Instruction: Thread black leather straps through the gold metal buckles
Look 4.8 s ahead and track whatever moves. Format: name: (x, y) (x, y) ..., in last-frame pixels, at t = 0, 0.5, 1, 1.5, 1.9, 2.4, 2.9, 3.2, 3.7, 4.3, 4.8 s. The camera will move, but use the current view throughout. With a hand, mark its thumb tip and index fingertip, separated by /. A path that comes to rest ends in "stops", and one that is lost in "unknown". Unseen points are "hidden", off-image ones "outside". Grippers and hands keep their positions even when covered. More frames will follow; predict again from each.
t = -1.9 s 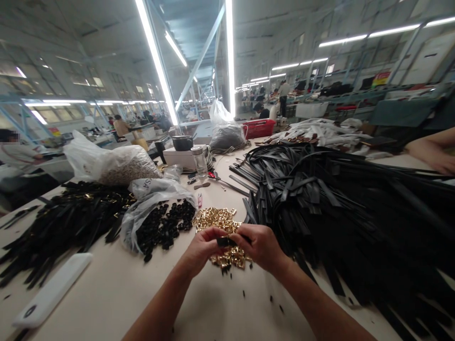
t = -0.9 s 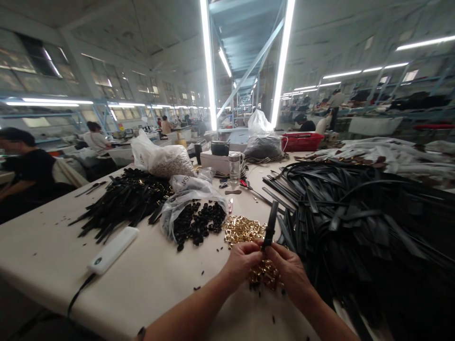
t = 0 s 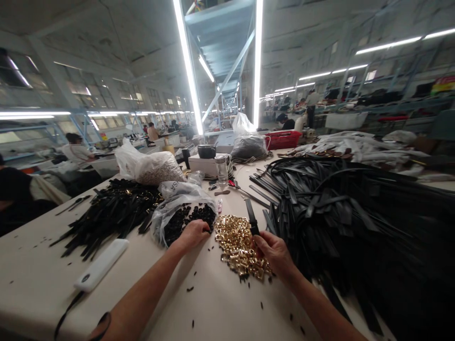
black leather strap: (252, 219) (249, 221) (243, 226) (247, 228) (247, 225) (244, 225) (243, 228) (242, 231) (245, 235) (244, 226) (243, 226)
gold metal buckle: (253, 224) (250, 227) (245, 233) (247, 231) (248, 230) (246, 232) hidden hidden hidden hidden hidden
small black leather loop: hidden (244, 235) (242, 235) (240, 236) (238, 236) (243, 240) (247, 242) stops
left hand: (209, 235)/(212, 234) (245, 235)/(243, 234) (247, 241)/(245, 242) (246, 243)/(247, 240) (241, 236)/(239, 233) (244, 238)/(241, 235) (246, 242)/(243, 239) (248, 246)/(246, 243) (247, 248)/(246, 243) (250, 249)/(249, 242) (246, 242)/(247, 241)
right hand: (253, 237)/(253, 245) (251, 240)/(248, 245) (247, 244)/(244, 247) (246, 246)/(244, 250) (248, 242)/(246, 247) (249, 243)/(247, 248) (250, 249)/(250, 254) (250, 249)/(251, 256) (252, 253)/(252, 259) (251, 251)/(248, 253) (251, 249)/(246, 252)

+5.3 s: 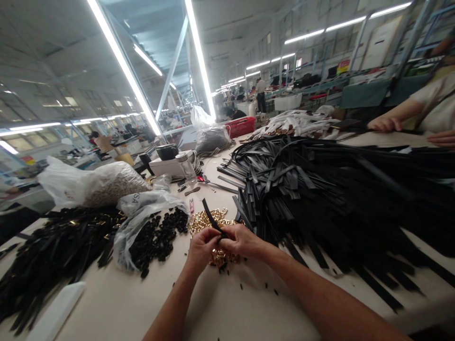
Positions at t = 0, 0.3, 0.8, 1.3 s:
black leather strap: (212, 220) (213, 219) (209, 221) (202, 224)
left hand: (221, 238)/(221, 236) (221, 236)/(221, 234) (220, 231)/(217, 237) (213, 227)/(215, 224)
right hand: (221, 243)/(220, 244) (223, 236)/(220, 239) (223, 235)/(223, 239) (225, 233)/(222, 237)

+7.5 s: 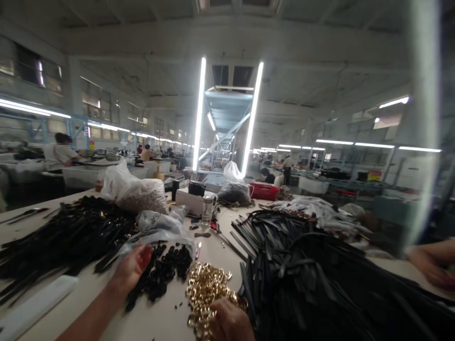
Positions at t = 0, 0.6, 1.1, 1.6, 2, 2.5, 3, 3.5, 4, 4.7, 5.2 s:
black leather strap: hidden hidden hidden hidden hidden (241, 275) (218, 294) (223, 299) (224, 302) (235, 288) (225, 304)
gold metal buckle: hidden hidden hidden (216, 288) (218, 290) (217, 289) (205, 275) hidden hidden (217, 283) hidden

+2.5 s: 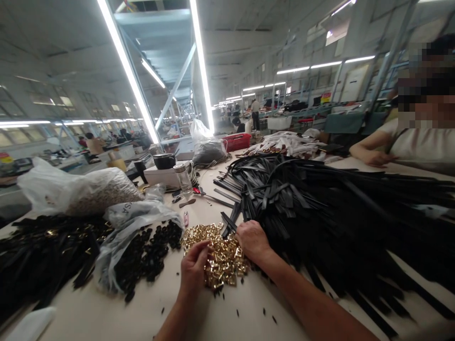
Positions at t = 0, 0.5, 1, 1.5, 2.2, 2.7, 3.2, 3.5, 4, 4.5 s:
black leather strap: (230, 223) (212, 248) (217, 251) (219, 253) (226, 238) (219, 256) (216, 258) (222, 255) (219, 254) (218, 253)
gold metal buckle: (210, 245) (195, 239) hidden hidden (206, 243) hidden hidden hidden hidden hidden
left hand: (208, 248)/(208, 243) (195, 240)/(195, 236) (203, 242)/(204, 237) (208, 245)/(207, 236) (209, 253)/(209, 254) (207, 247)/(209, 262) (208, 247)/(210, 255) (209, 246)/(210, 258) stops
right hand: (238, 233)/(239, 237) (225, 246)/(230, 256) (217, 254)/(214, 246) (219, 254)/(217, 255) (227, 241)/(229, 246) (218, 252)/(223, 268) (223, 268)/(215, 260) (226, 270)/(219, 256) (217, 259)/(213, 253) (217, 257)/(213, 250)

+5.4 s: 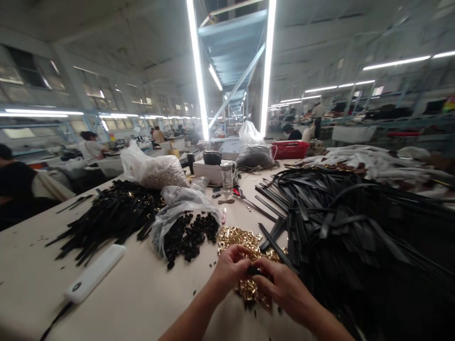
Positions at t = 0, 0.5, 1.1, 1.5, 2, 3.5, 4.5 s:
black leather strap: (256, 271) (252, 269) (264, 259) (259, 260) (258, 258) (251, 266) (251, 263)
small black leather loop: hidden hidden hidden hidden (215, 226) hidden (241, 259)
left hand: (253, 259)/(249, 254) (245, 258)/(240, 244) (200, 239)/(205, 237) (192, 223)/(195, 221) (214, 230)/(213, 225) (249, 265)/(245, 261) (242, 250)/(243, 252)
right hand: (253, 271)/(252, 273) (252, 271)/(249, 269) (263, 258)/(260, 259) (260, 261)/(260, 265) (260, 261)/(257, 261) (254, 269)/(258, 276) (252, 265)/(251, 268)

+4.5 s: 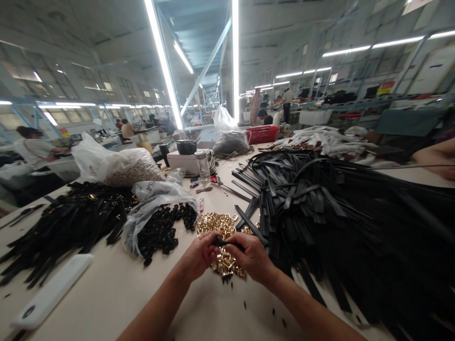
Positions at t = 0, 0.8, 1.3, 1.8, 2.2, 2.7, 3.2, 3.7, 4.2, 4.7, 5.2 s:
black leather strap: (226, 243) (227, 238) (226, 241) (224, 244) (224, 242) (225, 246) (230, 246) (225, 246) (231, 250) (233, 253) (222, 251)
left hand: (216, 234)/(218, 235) (227, 243)/(224, 232) (221, 241)/(223, 237) (221, 244)/(222, 240) (220, 241)/(221, 239) (224, 246)/(227, 242) (225, 246)/(226, 241) (227, 247)/(225, 241) (225, 242)/(221, 241) (225, 245)/(223, 238) (197, 228)/(198, 226)
right hand: (227, 245)/(226, 248) (229, 243)/(229, 244) (231, 242)/(235, 249) (230, 247)/(233, 253) (229, 247)/(228, 247) (230, 248)/(230, 250) (237, 238)/(229, 227) (234, 238)/(228, 228) (227, 251)/(228, 249) (233, 257)/(235, 263) (229, 250)/(233, 260)

